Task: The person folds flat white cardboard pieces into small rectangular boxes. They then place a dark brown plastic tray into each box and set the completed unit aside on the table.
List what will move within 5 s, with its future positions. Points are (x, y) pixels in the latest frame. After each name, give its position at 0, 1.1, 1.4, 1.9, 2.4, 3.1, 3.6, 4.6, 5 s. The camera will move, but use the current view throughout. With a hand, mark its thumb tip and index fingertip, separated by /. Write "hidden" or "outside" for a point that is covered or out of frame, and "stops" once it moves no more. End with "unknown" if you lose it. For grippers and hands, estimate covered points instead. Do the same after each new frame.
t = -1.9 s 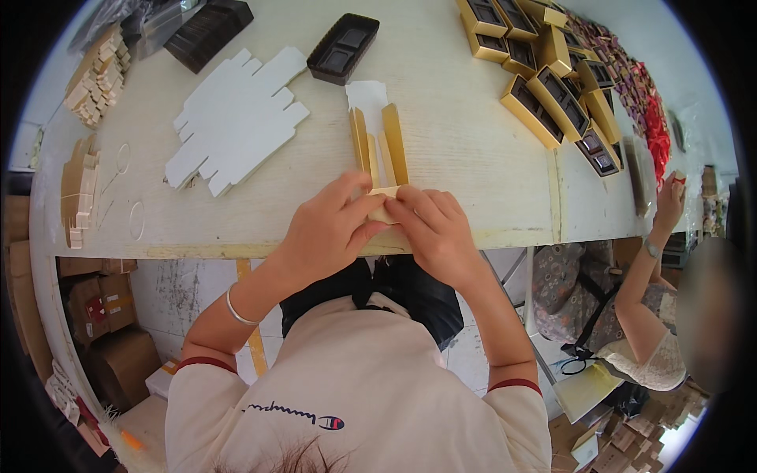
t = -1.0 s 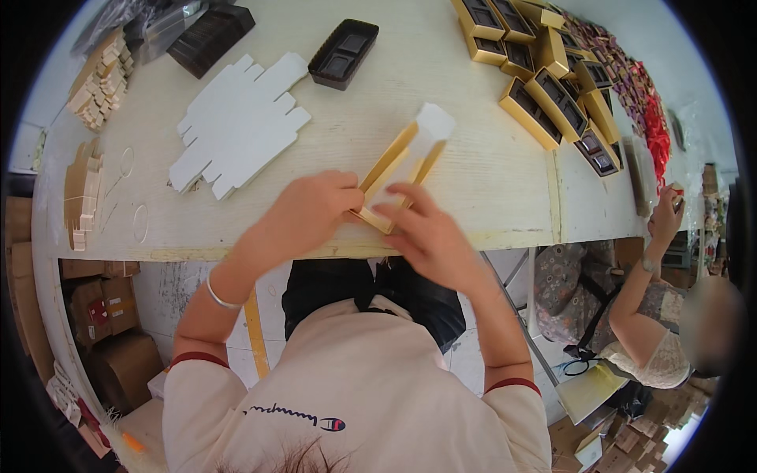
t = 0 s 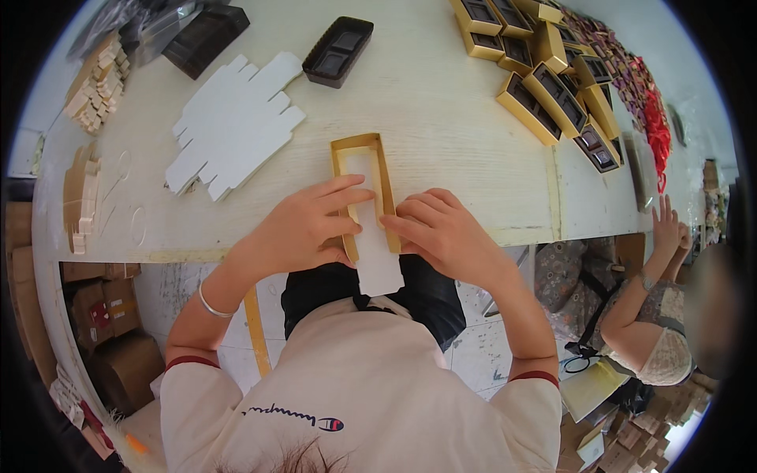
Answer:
gold and white cardboard box: (367, 201) (372, 180) (373, 177) (371, 179) (381, 189) (378, 198) (384, 197) (382, 226) (377, 243)
dark brown plastic tray: (337, 50) (337, 50) (337, 50) (337, 50) (337, 50) (340, 49) outside (378, 208) (376, 213)
left hand: (339, 255)/(355, 235) (361, 229)/(367, 205) (361, 228)/(363, 216) (354, 235)/(355, 231) (370, 246)/(361, 218) (345, 234)/(338, 180) (351, 235)/(345, 178) (359, 235)/(369, 170) (370, 237)/(376, 173)
right hand: (404, 246)/(393, 228) (382, 230)/(385, 209) (382, 236)/(378, 219) (385, 239)/(378, 222) (406, 232)/(396, 178) (345, 85)/(347, 84) (417, 2)/(418, 9) (435, 245)/(431, 198) (413, 240)/(402, 205)

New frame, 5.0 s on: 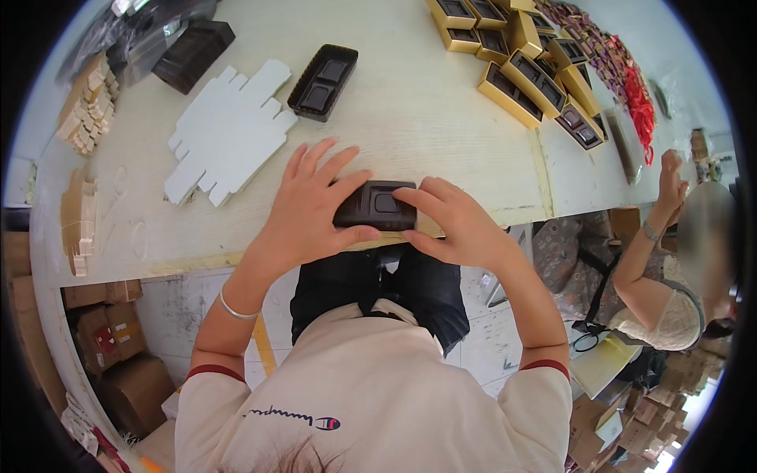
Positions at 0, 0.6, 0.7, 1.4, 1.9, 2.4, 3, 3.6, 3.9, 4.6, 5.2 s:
gold and white cardboard box: (376, 235) (374, 231) (371, 233) (360, 228) (513, 5) (455, 89) stops
gold and white cardboard box: (231, 131) (231, 131) (231, 131) (231, 131) (225, 132) (363, 218) (363, 200) (359, 200) (364, 213) (369, 208) (382, 190)
dark brown plastic tray: (373, 205) (368, 200) (366, 201) (359, 200) outside hidden hidden hidden hidden hidden hidden
short stack of dark brown plastic trays: (323, 84) (323, 84) (323, 84) (323, 84) (323, 84) (323, 84) (323, 84) (354, 56) (391, 28) stops
left hand: (368, 231)/(368, 168) (368, 235)/(379, 181) (369, 240)/(377, 181) (347, 231)/(336, 164) (252, 182)/(239, 163) (315, 278)/(322, 265) (354, 253)/(355, 236) (342, 219)/(339, 202) (333, 193)/(346, 184) (362, 245)/(351, 207) (369, 235)/(366, 206)
right hand: (410, 229)/(397, 195) (396, 234)/(389, 193) (387, 241)/(387, 191) (386, 227)/(400, 209) (505, 55)/(517, 19) (392, 282)/(406, 277) (398, 250)/(389, 230) (382, 258)/(371, 214) (409, 266)/(398, 243) (387, 245)/(386, 232) (381, 243)/(376, 213)

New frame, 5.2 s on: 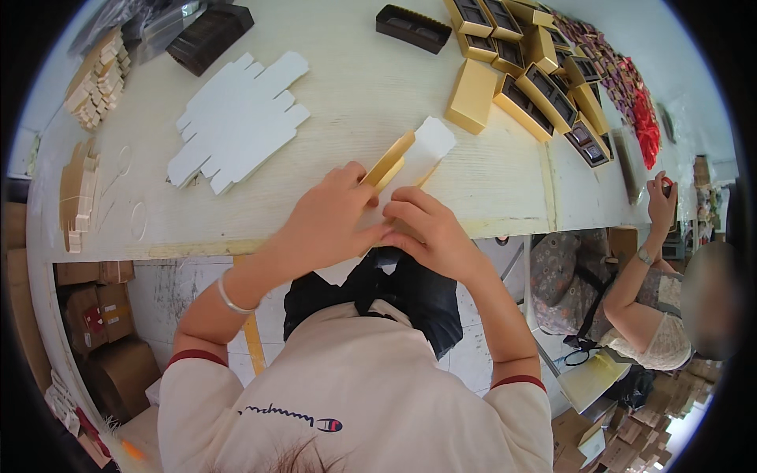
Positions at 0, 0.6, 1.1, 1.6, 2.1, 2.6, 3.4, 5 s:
gold and white cardboard box: (390, 189) (389, 192) (383, 181) (379, 175) (384, 190) (401, 179) (386, 172) (387, 164)
left hand: (373, 234)/(373, 204) (374, 253)/(370, 232) (376, 234)/(371, 222) (369, 221)/(368, 205) (341, 234)/(342, 224) (355, 242)/(370, 213) (376, 216)/(378, 211) (384, 206)/(383, 189)
right hand: (386, 243)/(383, 212) (377, 244)/(386, 240) (390, 253)/(387, 229) (385, 234)/(384, 211) (406, 229)/(400, 201) (433, 234)/(428, 198) (403, 234)/(395, 209) (401, 219)/(400, 194)

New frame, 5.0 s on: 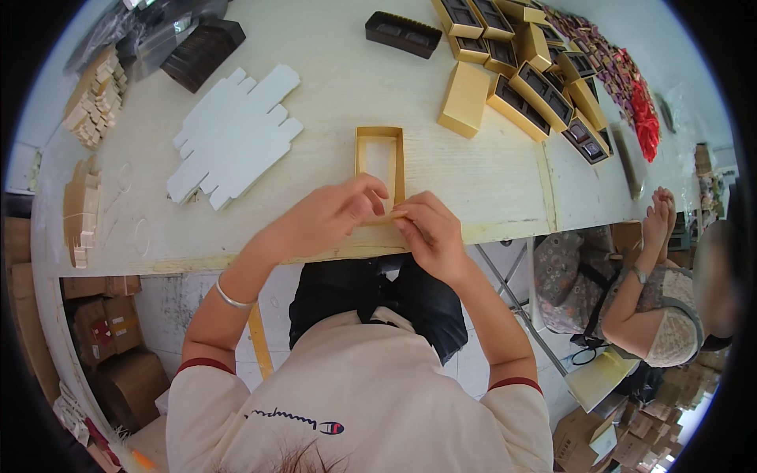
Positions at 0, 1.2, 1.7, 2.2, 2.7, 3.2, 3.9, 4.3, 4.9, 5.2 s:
gold and white cardboard box: (380, 175) (362, 208) (363, 193) (370, 197) (374, 233) (370, 229) (363, 224) (538, 46) (516, 57) (516, 57)
gold and white cardboard box: (234, 135) (234, 135) (234, 135) (234, 135) (234, 135) (234, 135) (234, 135) (233, 133) (329, 168) (364, 200)
dark brown plastic tray: (403, 33) (403, 33) (392, 36) (412, 131) (368, 210) (362, 209) (360, 201) (538, 38) hidden hidden
left hand: (380, 216)/(379, 199) (335, 232)/(355, 173) (349, 232)/(332, 172) (353, 237)/(333, 168) (354, 240)/(356, 177) (357, 230)/(361, 170) (340, 233)/(359, 179) (263, 187)/(246, 157) (301, 228)/(304, 221) (358, 233)/(358, 224)
right hand: (398, 228)/(396, 204) (428, 185)/(400, 163) (411, 51)/(417, 50) (430, 92)/(424, 107) (398, 189)/(401, 156) (411, 235)/(392, 207) (385, 240)/(377, 210) (553, 81)/(567, 50) (408, 234)/(402, 212) (410, 239)/(410, 222)

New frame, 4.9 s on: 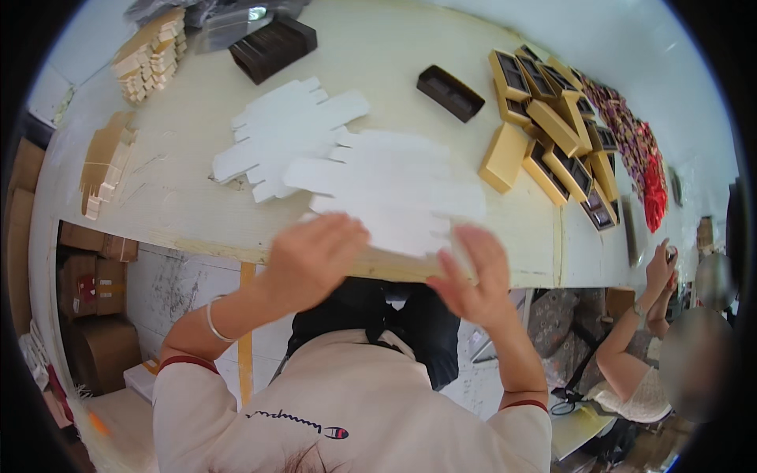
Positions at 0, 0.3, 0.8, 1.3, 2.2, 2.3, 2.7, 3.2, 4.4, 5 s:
gold and white cardboard box: (386, 193) (402, 228) (401, 235) (398, 237) (403, 248) (402, 247) (422, 231) (414, 244) (415, 225) (399, 216)
left hand: (348, 241)/(352, 235) (391, 257)/(393, 249) (382, 271)/(384, 257) (375, 244)/(385, 223) (390, 275)/(395, 245) (390, 274)/(393, 246) (406, 260)/(397, 247) (375, 281)/(392, 265) (400, 269)/(406, 239) (400, 260)/(405, 243)
right hand: (439, 266)/(441, 245) (434, 272)/(438, 256) (420, 273)/(421, 264) (398, 289)/(396, 251) (413, 284)/(414, 273) (413, 279)/(414, 270) (437, 267)/(432, 241) (410, 288)/(422, 272) (416, 272)/(424, 247) (420, 272)/(411, 244)

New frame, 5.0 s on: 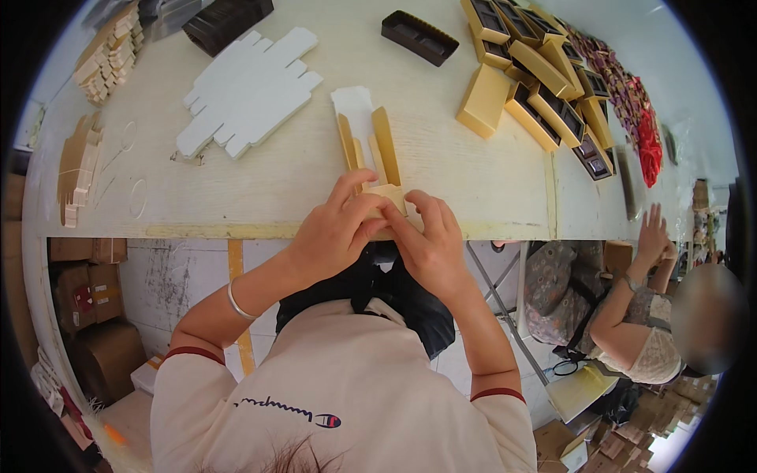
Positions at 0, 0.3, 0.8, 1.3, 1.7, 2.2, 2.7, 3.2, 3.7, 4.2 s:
gold and white cardboard box: (371, 169) (375, 168) (390, 164) (372, 187) (371, 173) (370, 163) (368, 155) (373, 157) (382, 169) (363, 191)
left hand: (377, 217)/(381, 199) (370, 222)/(363, 217) (356, 214)/(362, 194) (349, 238)/(350, 217) (366, 225)/(368, 220) (369, 215)/(365, 213) (365, 199)/(370, 175) (360, 207)/(359, 200) (350, 220)/(344, 210) (344, 223)/(342, 177)
right hand: (402, 230)/(388, 199) (390, 229)/(383, 216) (397, 216)/(400, 200) (397, 245)/(395, 230) (390, 232)/(390, 223) (400, 232)/(389, 210) (380, 200)/(391, 184) (384, 212)/(381, 199) (368, 227)/(369, 219) (437, 63)/(443, 56)

